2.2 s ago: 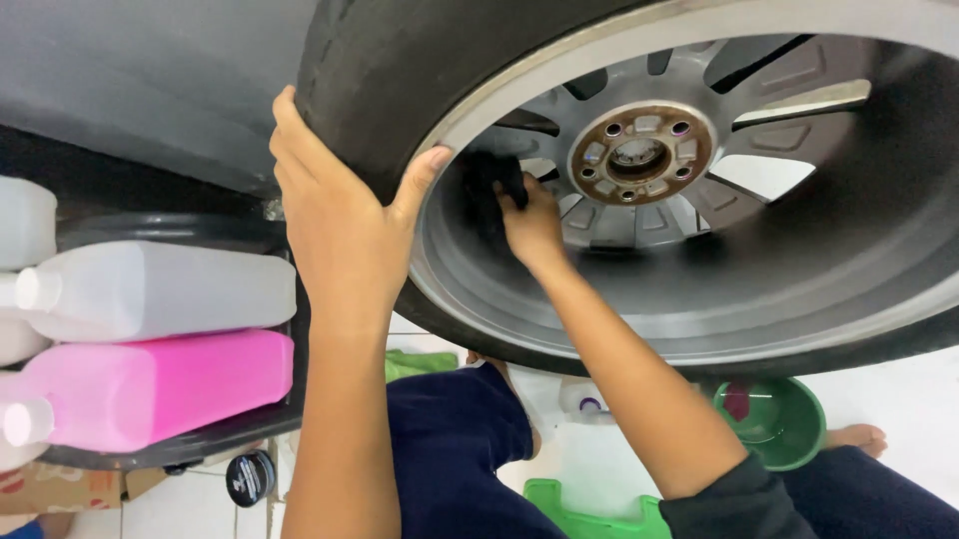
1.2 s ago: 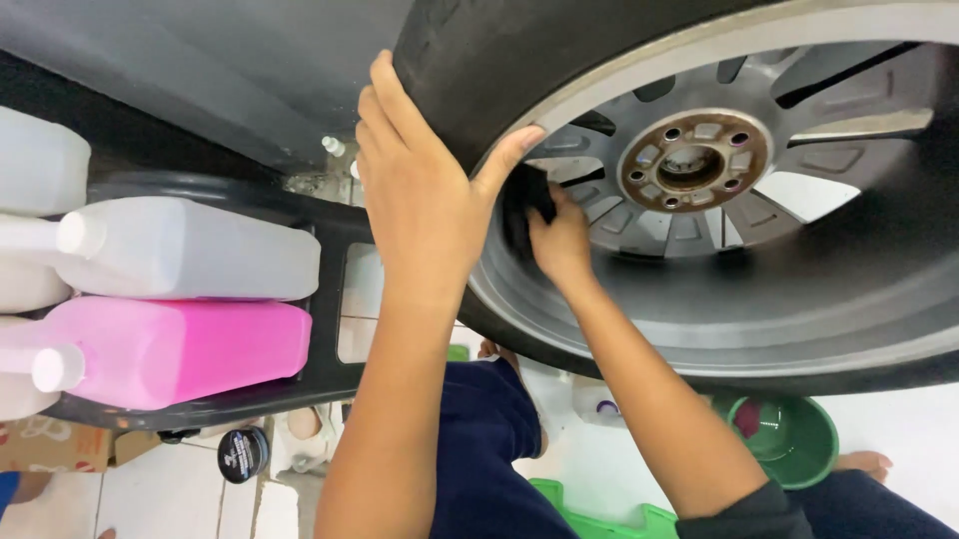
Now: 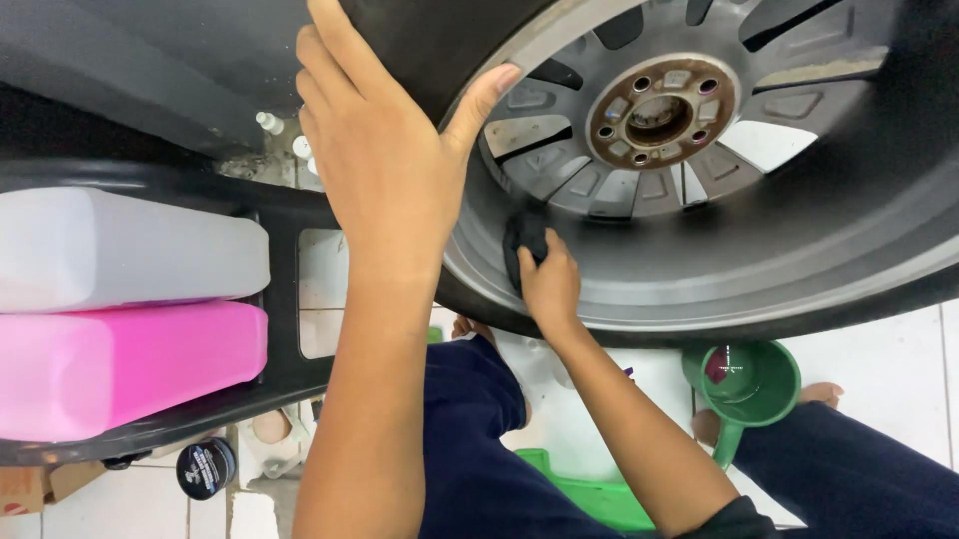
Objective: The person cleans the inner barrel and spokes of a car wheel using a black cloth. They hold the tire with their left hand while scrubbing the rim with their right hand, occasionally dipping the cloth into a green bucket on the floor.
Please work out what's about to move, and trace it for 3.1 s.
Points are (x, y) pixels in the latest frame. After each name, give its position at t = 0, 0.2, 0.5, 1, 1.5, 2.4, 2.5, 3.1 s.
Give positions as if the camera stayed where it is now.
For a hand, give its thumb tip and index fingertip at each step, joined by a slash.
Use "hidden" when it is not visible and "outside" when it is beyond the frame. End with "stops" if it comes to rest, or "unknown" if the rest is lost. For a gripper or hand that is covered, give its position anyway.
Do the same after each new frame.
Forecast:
black cloth: (523, 240) (491, 210) (548, 237) (573, 234) (591, 232) (601, 235) (598, 259) (589, 248)
left hand: (515, 67)/outside (515, 68)/outside (514, 68)/(323, 4) (514, 59)/outside (515, 61)/outside (517, 58)/outside (515, 62)/outside (527, 59)/outside
right hand: (524, 249)/(537, 231) (501, 224)/(499, 211) (543, 252)/(566, 235) (566, 250)/(588, 235) (597, 255)/(602, 225) (599, 262)/(611, 232) (600, 282)/(611, 251) (598, 267)/(612, 248)

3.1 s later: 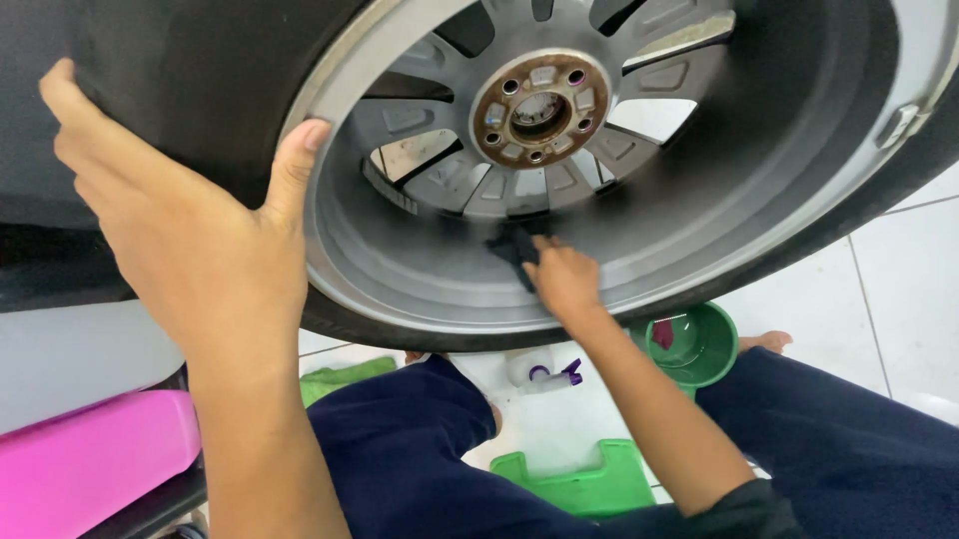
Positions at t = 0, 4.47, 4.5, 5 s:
black cloth: (515, 247) (641, 189) (626, 200) (640, 194)
right hand: (527, 264)/(538, 243) (641, 216)/(647, 193) (633, 228)/(636, 201) (649, 227)/(650, 202)

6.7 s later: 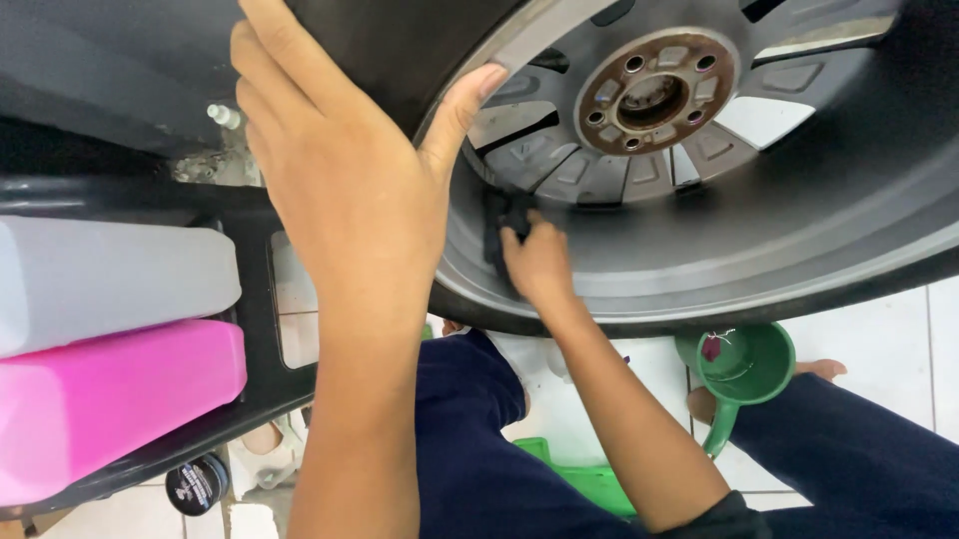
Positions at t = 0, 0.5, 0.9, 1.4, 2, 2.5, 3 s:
black cloth: (505, 219) (485, 209) (519, 222) (545, 235) (592, 244) (579, 255) (583, 251)
right hand: (512, 228)/(522, 233) (489, 204)/(490, 209) (521, 231)/(534, 225) (544, 256)/(568, 236) (591, 267)/(615, 247) (582, 279)/(601, 260) (586, 274)/(606, 256)

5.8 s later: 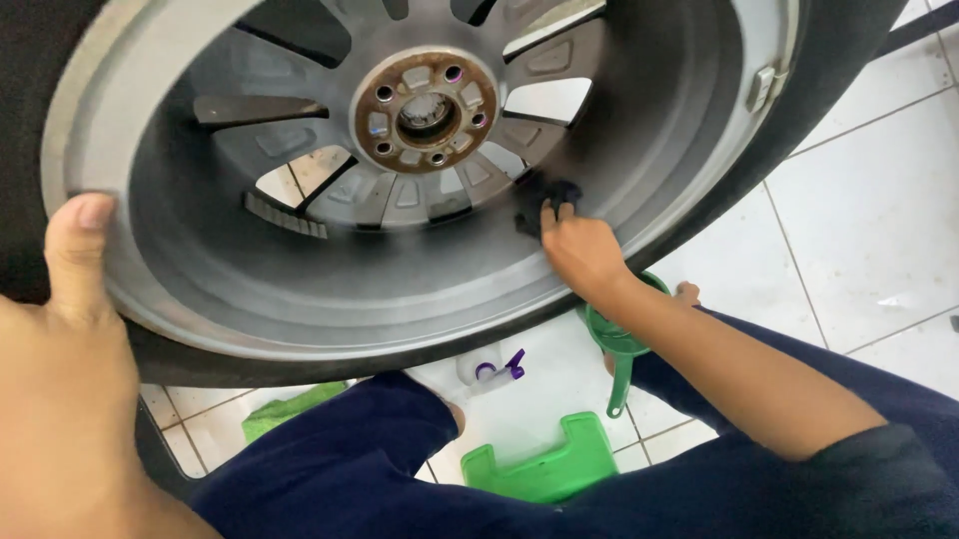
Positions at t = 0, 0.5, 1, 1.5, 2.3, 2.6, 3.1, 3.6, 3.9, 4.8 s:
black cloth: (547, 205) (547, 220) (563, 216) (580, 215) (598, 201) (600, 196) (562, 227) (499, 256) (452, 272) (404, 261)
left hand: (87, 203)/(53, 352) (62, 200)/(58, 323) (64, 200)/(69, 346) (64, 215)/(29, 344) (50, 208)/(58, 335) (60, 211)/(41, 351) (83, 203)/(23, 333) (116, 170)/outside (114, 154)/outside (105, 164)/outside
right hand: (570, 230)/(554, 199) (571, 244)/(549, 213) (586, 238)/(566, 210) (598, 238)/(586, 215) (606, 226)/(594, 212) (619, 222)/(608, 206) (585, 240)/(577, 230) (512, 276)/(510, 241) (466, 290)/(468, 262) (403, 269)/(421, 253)

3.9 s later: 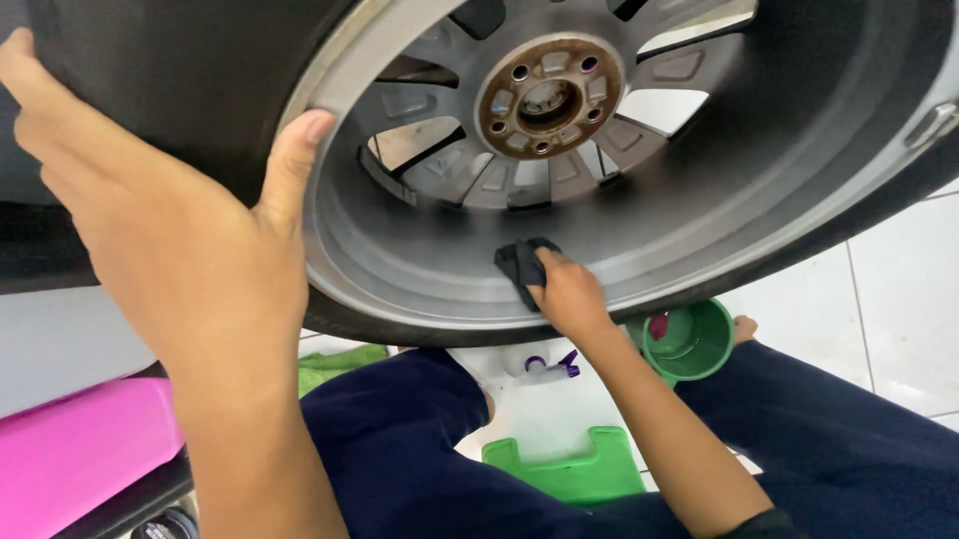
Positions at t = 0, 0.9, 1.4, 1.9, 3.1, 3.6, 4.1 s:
black cloth: (524, 265) (482, 246) (449, 246) (429, 236) (395, 218) (393, 232) (451, 252)
left hand: (342, 90)/(18, 44) (337, 98)/(7, 38) (338, 105)/(13, 42) (331, 98)/(6, 39) (342, 97)/(14, 59) (334, 99)/(14, 63) (333, 92)/(38, 68)
right hand: (536, 286)/(542, 259) (482, 254)/(499, 241) (450, 255)/(462, 240) (430, 244)/(440, 221) (393, 240)/(385, 225) (395, 248)/(393, 231) (454, 269)/(470, 245)

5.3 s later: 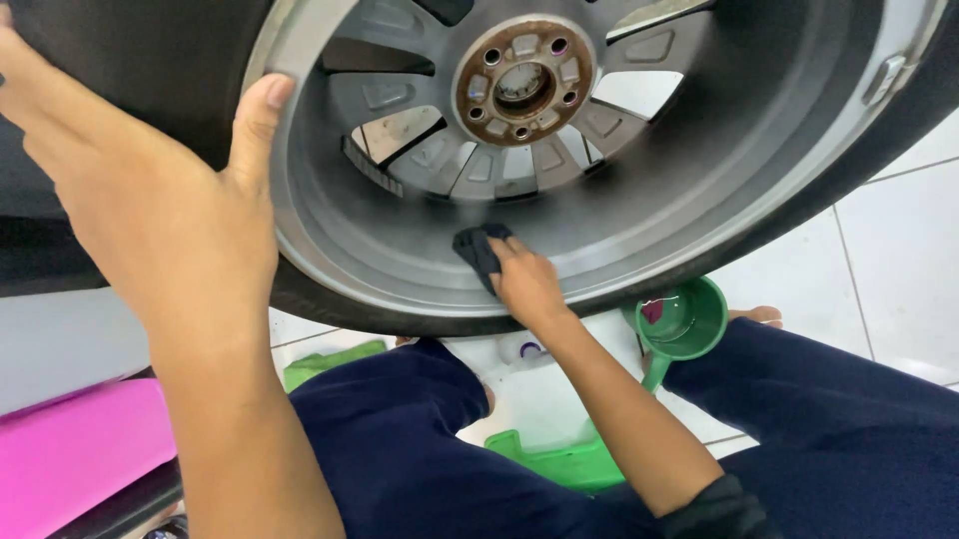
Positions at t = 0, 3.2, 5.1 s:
black cloth: (481, 250) (580, 237) (531, 239)
right hand: (500, 272)/(498, 242) (586, 272)/(588, 230) (531, 255)/(548, 233)

